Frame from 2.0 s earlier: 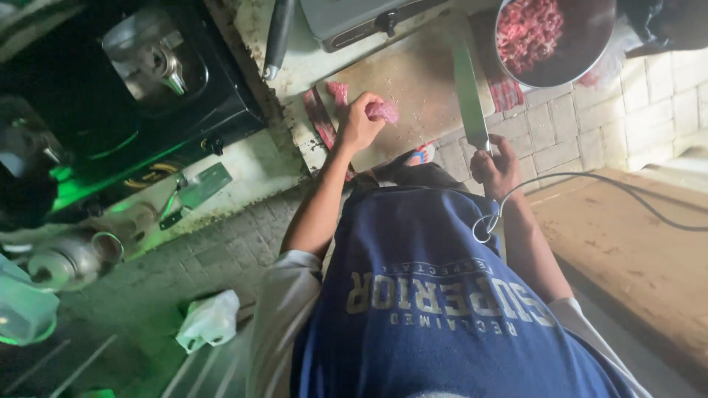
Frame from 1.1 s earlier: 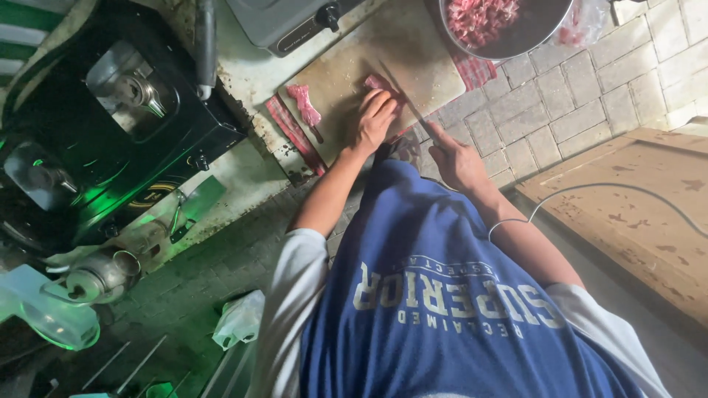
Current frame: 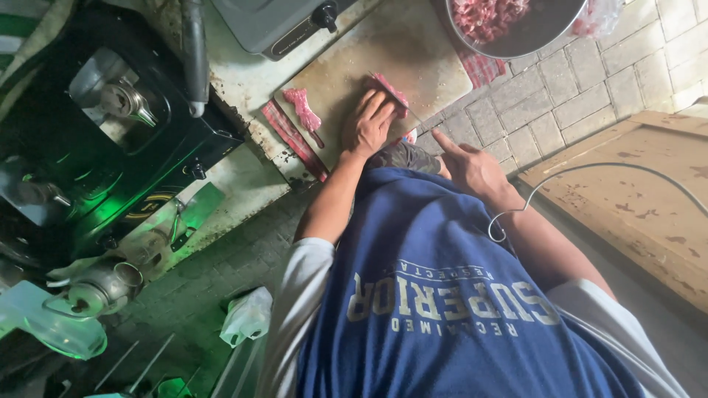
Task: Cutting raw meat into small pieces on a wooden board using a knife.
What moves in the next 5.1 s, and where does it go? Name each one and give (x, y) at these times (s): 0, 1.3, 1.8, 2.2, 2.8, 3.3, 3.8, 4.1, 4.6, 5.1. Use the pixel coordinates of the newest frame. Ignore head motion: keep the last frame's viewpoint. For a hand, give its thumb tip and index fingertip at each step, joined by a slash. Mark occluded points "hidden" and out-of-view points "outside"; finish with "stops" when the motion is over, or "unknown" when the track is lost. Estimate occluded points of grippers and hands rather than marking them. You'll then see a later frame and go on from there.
large kitchen knife: (414, 115) (414, 104) (418, 113) (420, 112) (423, 108) (416, 115) (410, 108) (404, 101) (409, 104) (382, 70)
left hand: (395, 114)/(393, 105) (397, 102)/(398, 92) (399, 107)/(400, 96) (394, 104)/(395, 92) (396, 106)/(397, 97) (393, 105)/(393, 100) stops
right hand: (445, 160)/(434, 132) (448, 149)/(438, 123) (449, 154)/(443, 127) (449, 153)/(442, 124) (446, 150)/(439, 121) (445, 153)/(432, 128) (441, 142)/(425, 117) (441, 140)/(422, 116) (444, 144)/(431, 119) (417, 117)/(404, 86)

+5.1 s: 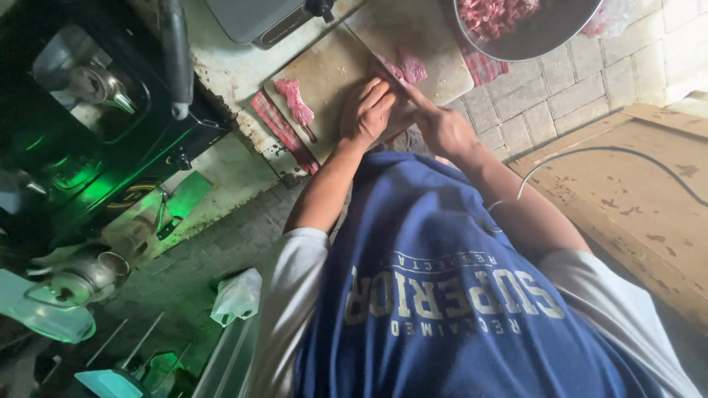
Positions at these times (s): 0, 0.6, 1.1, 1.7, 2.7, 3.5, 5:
large kitchen knife: (385, 66) (402, 84) (425, 107) (426, 112) (395, 97) (470, 130) (433, 117)
thick chunk of raw meat: (386, 77) (386, 82) (385, 72) (366, 84) (366, 88) (338, 96) (338, 96)
long strip of raw meat: hidden hidden hidden (393, 74) (391, 74) (398, 70) (376, 86)
left hand: (394, 98)/(394, 98) (395, 104)/(391, 104) (383, 81)/(382, 65) (374, 89)/(347, 76) (385, 100)/(383, 103) (413, 93)/(413, 83) (412, 145)/(414, 134)
right hand: (420, 118)/(408, 85) (430, 132)/(424, 99) (447, 154)/(446, 120) (449, 163)/(449, 131) (427, 149)/(421, 112) (492, 185)/(493, 149) (458, 169)/(460, 134)

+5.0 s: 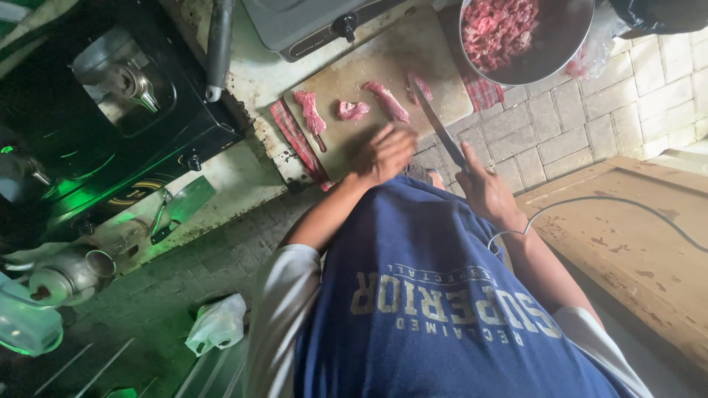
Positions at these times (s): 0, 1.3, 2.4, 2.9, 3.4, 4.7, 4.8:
large kitchen knife: (438, 127) (383, 85) (412, 125) (414, 120) (417, 125) (437, 139) (438, 136)
long strip of raw meat: (386, 101) (387, 100) (391, 101) (394, 98) (397, 98) (388, 123) (389, 123)
left hand: (416, 157)/(418, 147) (395, 109)/(395, 108) (392, 117)/(393, 112) (395, 112)/(396, 111) (399, 114)/(401, 113) (392, 135)/(383, 115) (402, 136)/(389, 112)
right hand: (459, 176)/(462, 143) (418, 133)/(406, 107) (443, 164)/(432, 137) (446, 158)/(433, 133) (451, 167)/(440, 140) (459, 187)/(457, 154) (460, 187)/(460, 157)

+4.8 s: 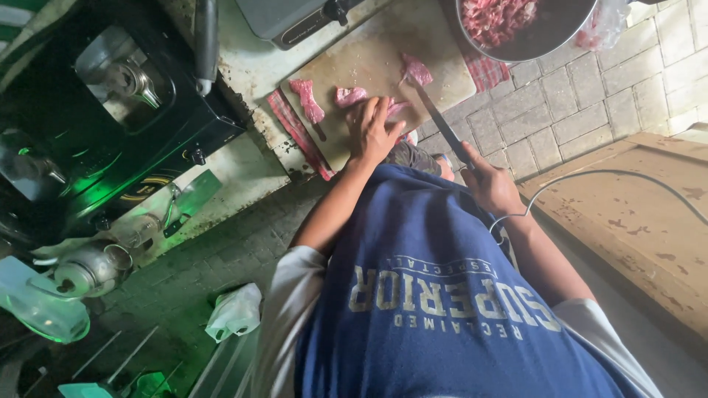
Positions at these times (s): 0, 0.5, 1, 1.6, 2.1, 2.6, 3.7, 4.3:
large kitchen knife: (440, 122) (439, 129) (436, 133) (433, 134) (424, 131) (418, 126) (419, 114) (406, 118)
left hand: (404, 122)/(389, 99) (406, 102)/(400, 88) (390, 109)/(393, 109) (403, 109)/(400, 109) (400, 111)/(398, 102) (396, 108)/(397, 100) (397, 118)/(391, 99) (390, 108)/(392, 103)
right hand: (465, 174)/(464, 142) (459, 185)/(461, 152) (461, 187)/(459, 154) (462, 187)/(458, 155) (456, 181)/(449, 152) (451, 177)/(442, 148) (452, 163)/(442, 128) (449, 168)/(432, 134)

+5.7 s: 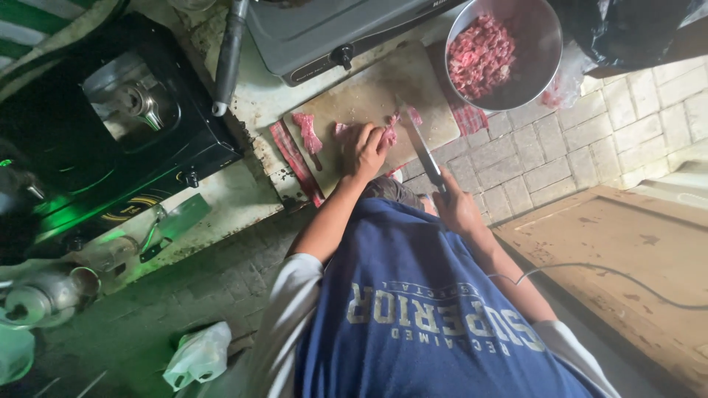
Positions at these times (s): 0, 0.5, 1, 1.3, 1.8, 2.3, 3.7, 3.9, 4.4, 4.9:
large kitchen knife: (420, 147) (398, 151) (387, 137) (384, 132) (379, 115) (386, 140) (381, 124) (386, 135) (388, 150) (378, 146)
left hand: (384, 137)/(383, 128) (385, 143)/(382, 135) (378, 135)/(381, 135) (382, 136)/(382, 135) (385, 146)/(386, 147) (383, 144)/(382, 144) (378, 146)/(379, 148) (375, 150)/(377, 152) (371, 146)/(371, 146) (373, 149)/(374, 143)
right hand: (435, 195)/(438, 164) (425, 198)/(415, 169) (412, 187)/(401, 154) (415, 187)/(403, 152) (413, 164)/(402, 132) (419, 192)/(408, 158) (410, 176)/(402, 140) (415, 187)/(406, 147) (416, 201)/(407, 167) (410, 196)/(397, 165)

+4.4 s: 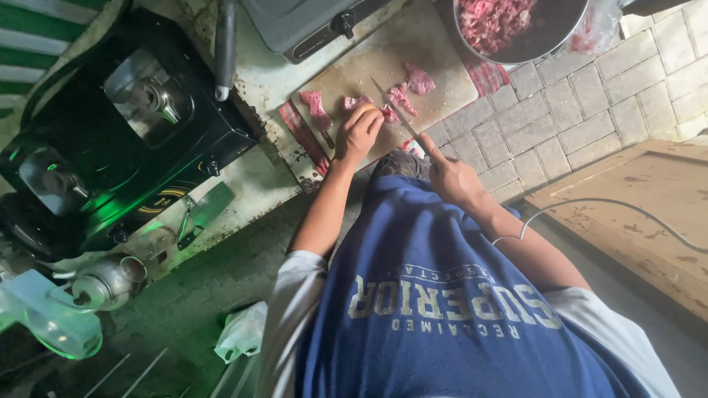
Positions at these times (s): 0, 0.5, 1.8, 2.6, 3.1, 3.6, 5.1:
large kitchen knife: (400, 117) (390, 114) (401, 112) (396, 114) (386, 110) (377, 91) (429, 110)
long strip of raw meat: (395, 105) (395, 100) (392, 105) (393, 103) (392, 100) (394, 92) (409, 108)
left hand: (382, 115)/(382, 115) (386, 118)/(386, 113) (390, 123)/(385, 113) (386, 118)/(382, 108) (384, 116)/(387, 114) (386, 112)/(384, 113) (413, 129)/(408, 101)
right hand: (434, 169)/(422, 133) (427, 165)/(411, 132) (430, 164)/(423, 125) (433, 163)/(419, 126) (426, 158)/(411, 129) (415, 141)/(401, 107) (458, 151)/(449, 121)

